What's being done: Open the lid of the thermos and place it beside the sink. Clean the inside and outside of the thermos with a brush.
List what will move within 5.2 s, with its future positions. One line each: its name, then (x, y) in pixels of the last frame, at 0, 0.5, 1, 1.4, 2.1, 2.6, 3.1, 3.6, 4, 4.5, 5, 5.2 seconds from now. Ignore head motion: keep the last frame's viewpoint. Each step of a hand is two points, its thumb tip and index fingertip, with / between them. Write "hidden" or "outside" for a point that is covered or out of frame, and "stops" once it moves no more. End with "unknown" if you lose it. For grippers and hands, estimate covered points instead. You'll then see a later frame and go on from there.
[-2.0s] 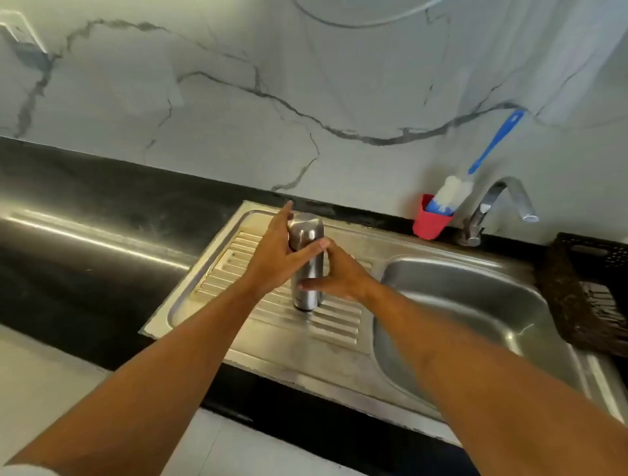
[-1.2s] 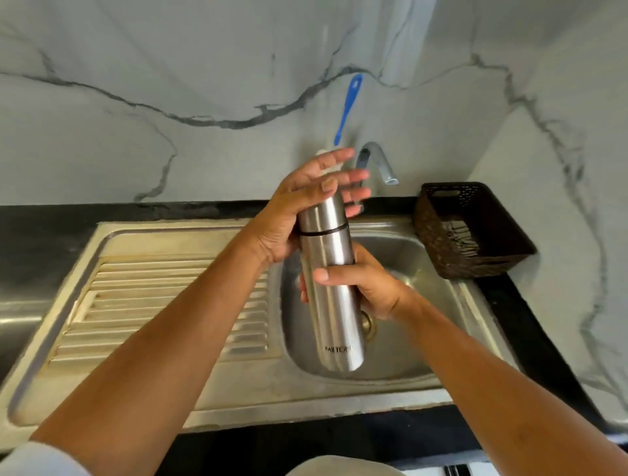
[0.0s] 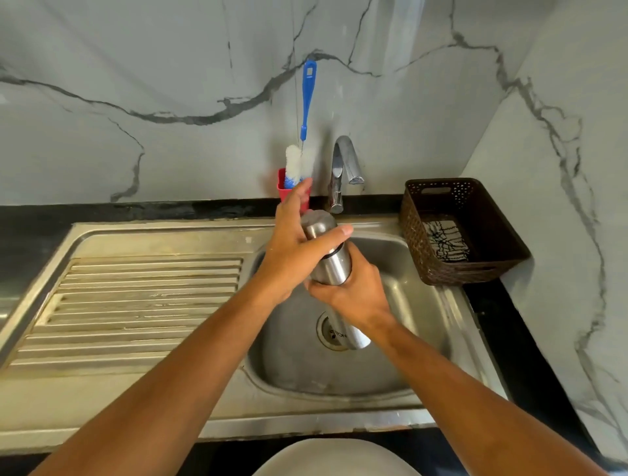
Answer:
stainless steel thermos body: (341, 297) (310, 308) (285, 341) (277, 333) (263, 341) (297, 320) (304, 311) (284, 307) (282, 308) (288, 307) (291, 307) (292, 327)
steel thermos cup lid: (321, 231) (278, 239) (186, 247) (190, 349) (186, 359) stops
black thermos stopper: hidden hidden (263, 268) (270, 259) (252, 227) (291, 219) (291, 220) (258, 228) (201, 220) (199, 301) (193, 304) (193, 304)
left hand: (351, 229)/(314, 179) (305, 229)/(289, 203) (222, 258)/(209, 226) (209, 371)/(192, 329) (286, 255)/(310, 205) (320, 239)/(315, 199) (306, 224)/(299, 201) (262, 243)/(256, 175) (221, 214)/(215, 204) (215, 321)/(205, 291) (263, 292)/(265, 273) (291, 315)/(302, 292)
right hand: (307, 284)/(324, 252) (272, 294)/(293, 264) (250, 326)/(273, 295) (245, 318)/(272, 283) (235, 320)/(246, 295) (265, 298)/(285, 269) (271, 287)/(297, 264) (250, 287)/(276, 263) (250, 298)/(277, 271) (255, 298)/(285, 272) (268, 274)/(297, 267) (299, 279)/(335, 280)

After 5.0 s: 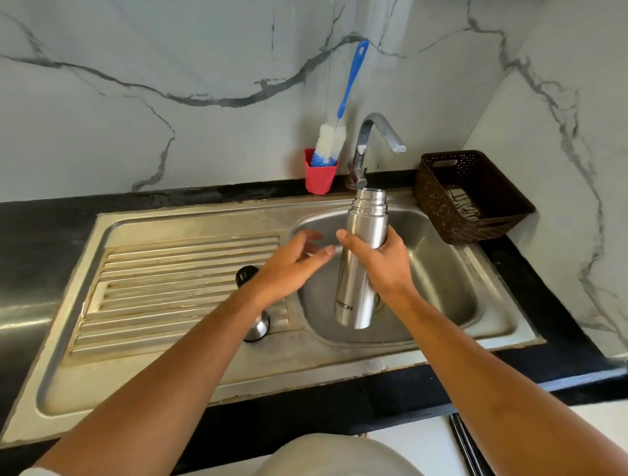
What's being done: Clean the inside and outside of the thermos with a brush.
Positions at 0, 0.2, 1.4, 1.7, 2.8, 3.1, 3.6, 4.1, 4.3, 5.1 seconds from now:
stainless steel thermos body: (360, 261) (357, 281) (373, 284) (370, 275) (339, 201) stops
blue and white bottle brush: (341, 112) (341, 112) (341, 112) (341, 112) (347, 104) (351, 83) (354, 91) (352, 88) (343, 111) (378, 102)
left hand: (334, 250)/(325, 237) (362, 267)/(360, 251) (385, 241)/(375, 285) (380, 266)/(370, 260) (362, 197)/(342, 165) stops
right hand: (341, 233)/(358, 228) (362, 237)/(385, 239) (396, 259)/(377, 279) (386, 233)/(392, 250) (346, 94)/(351, 96) (357, 58)/(358, 60) (360, 67)/(364, 70) (351, 68)/(354, 69) (349, 103)/(347, 105) (388, 89)/(386, 89)

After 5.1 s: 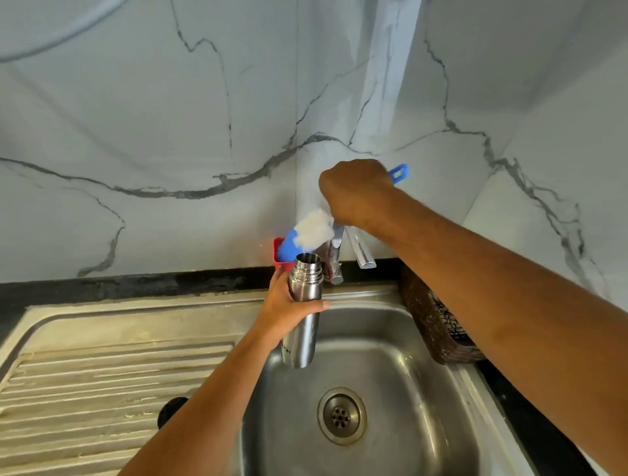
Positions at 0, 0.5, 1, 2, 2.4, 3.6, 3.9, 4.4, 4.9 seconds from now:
stainless steel thermos body: (302, 312) (302, 307) (301, 334) (308, 370) (302, 382) (323, 402) (328, 394) (323, 395) (322, 394)
blue and white bottle brush: (342, 212) (491, 244) (534, 294) (366, 420) (340, 463) outside outside outside outside
left hand: (332, 307)/(310, 269) (328, 315)/(312, 274) (333, 340)/(316, 289) (347, 405)/(343, 349) (298, 360)/(325, 372) (347, 393)/(320, 383) (349, 385)/(339, 382) (343, 386)/(337, 388) (342, 385)/(329, 381)
right hand: (353, 198)/(349, 202) (503, 232)/(481, 237) (560, 271)/(519, 285) (386, 458)/(376, 436) (356, 471)/(338, 450) outside outside outside outside

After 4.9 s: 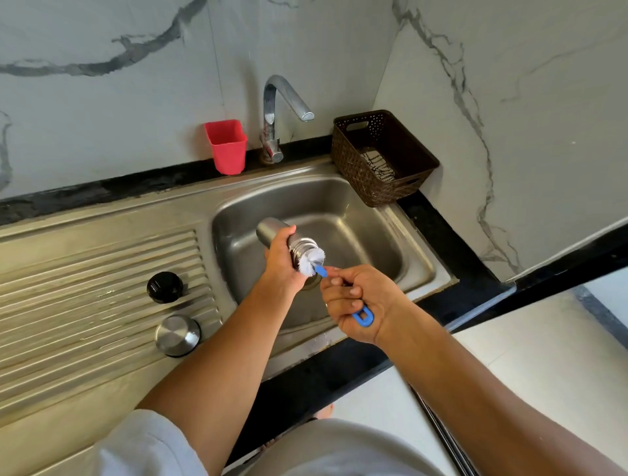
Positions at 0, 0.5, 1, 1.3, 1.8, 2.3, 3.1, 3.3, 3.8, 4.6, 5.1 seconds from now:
stainless steel thermos body: (286, 244) (289, 242) (288, 252) (313, 246) (305, 230) (298, 231) (295, 237) (287, 244) (285, 243) (277, 239) (279, 243)
blue and white bottle brush: (321, 271) (334, 276) (353, 273) (350, 259) (342, 245) (333, 241) (340, 251) (342, 253) (334, 273) (336, 245) (339, 257)
left hand: (303, 228)/(289, 239) (304, 223)/(282, 233) (307, 237)/(278, 250) (336, 231)/(311, 240) (324, 212)/(301, 224) (306, 213)/(309, 225) (307, 219)/(270, 236) (305, 226)/(278, 241) (299, 214)/(282, 240) (292, 217)/(273, 240) (300, 221)/(280, 242)
right hand: (327, 277)/(331, 278) (348, 281)/(332, 279) (383, 281)/(354, 264) (384, 264)/(365, 257) (367, 256)/(348, 244) (339, 246)/(330, 246) (370, 264)/(342, 250) (373, 257)/(343, 238) (349, 277)/(336, 284) (368, 255)/(357, 244) (364, 269)/(359, 263)

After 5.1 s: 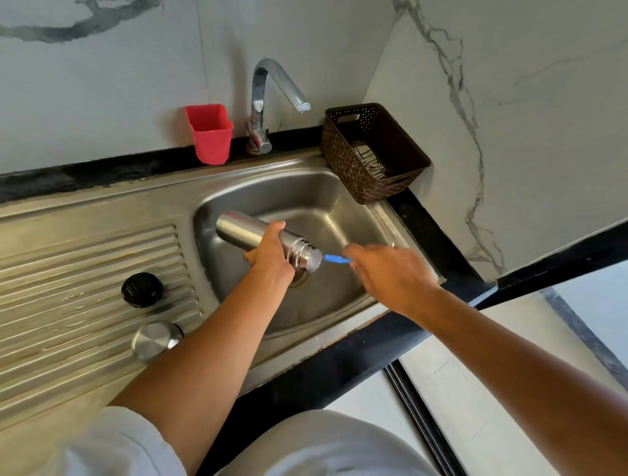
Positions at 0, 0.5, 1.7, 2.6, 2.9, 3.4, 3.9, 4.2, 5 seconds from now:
stainless steel thermos body: (268, 241) (266, 233) (274, 245) (282, 244) (280, 242) (277, 243) (275, 243) (274, 244) (269, 250)
blue and white bottle brush: (333, 258) (326, 269) (335, 267) (328, 284) (340, 256) (338, 269) (333, 282) stops
left hand: (291, 218)/(268, 239) (288, 218)/(265, 236) (293, 225)/(276, 242) (299, 224)/(283, 239) (297, 219)/(279, 237) (296, 225)/(276, 241) (295, 226)/(277, 242) (290, 228)/(267, 246) (288, 233)/(280, 246)
right hand: (358, 271)/(353, 264) (343, 280)/(339, 285) (360, 280)/(357, 275) (343, 294)/(325, 300) (373, 272)/(371, 265) (359, 281)/(357, 278) (346, 293)/(341, 292) (343, 288)/(334, 285) (364, 296)/(337, 273)

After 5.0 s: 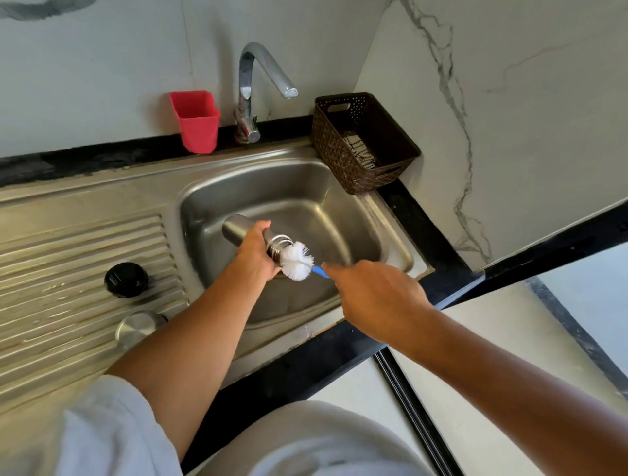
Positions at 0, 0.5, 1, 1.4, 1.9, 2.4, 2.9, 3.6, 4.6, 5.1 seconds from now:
stainless steel thermos body: (258, 240) (265, 244) (279, 246) (278, 245) (272, 247) (258, 239) (254, 229) (256, 239) (284, 228) (292, 219)
blue and white bottle brush: (318, 271) (307, 277) (307, 266) (304, 264) (302, 266) (319, 273) (315, 263) (314, 266) (354, 245) (330, 237)
left hand: (277, 223)/(270, 237) (285, 228)/(268, 243) (287, 227)/(265, 236) (290, 230)/(271, 239) (289, 227)/(281, 242) (276, 225)/(276, 237) (271, 212)/(276, 227) (273, 223)/(256, 240) (300, 209)/(281, 227) (300, 200)/(304, 216)
right hand: (353, 285)/(326, 262) (321, 281)/(306, 273) (339, 281)/(317, 265) (337, 281)/(314, 259) (335, 275)/(326, 277) (336, 275)/(312, 264) (327, 274)/(309, 266) (352, 277)/(330, 272) (370, 247)/(347, 239) (341, 242)/(324, 235)

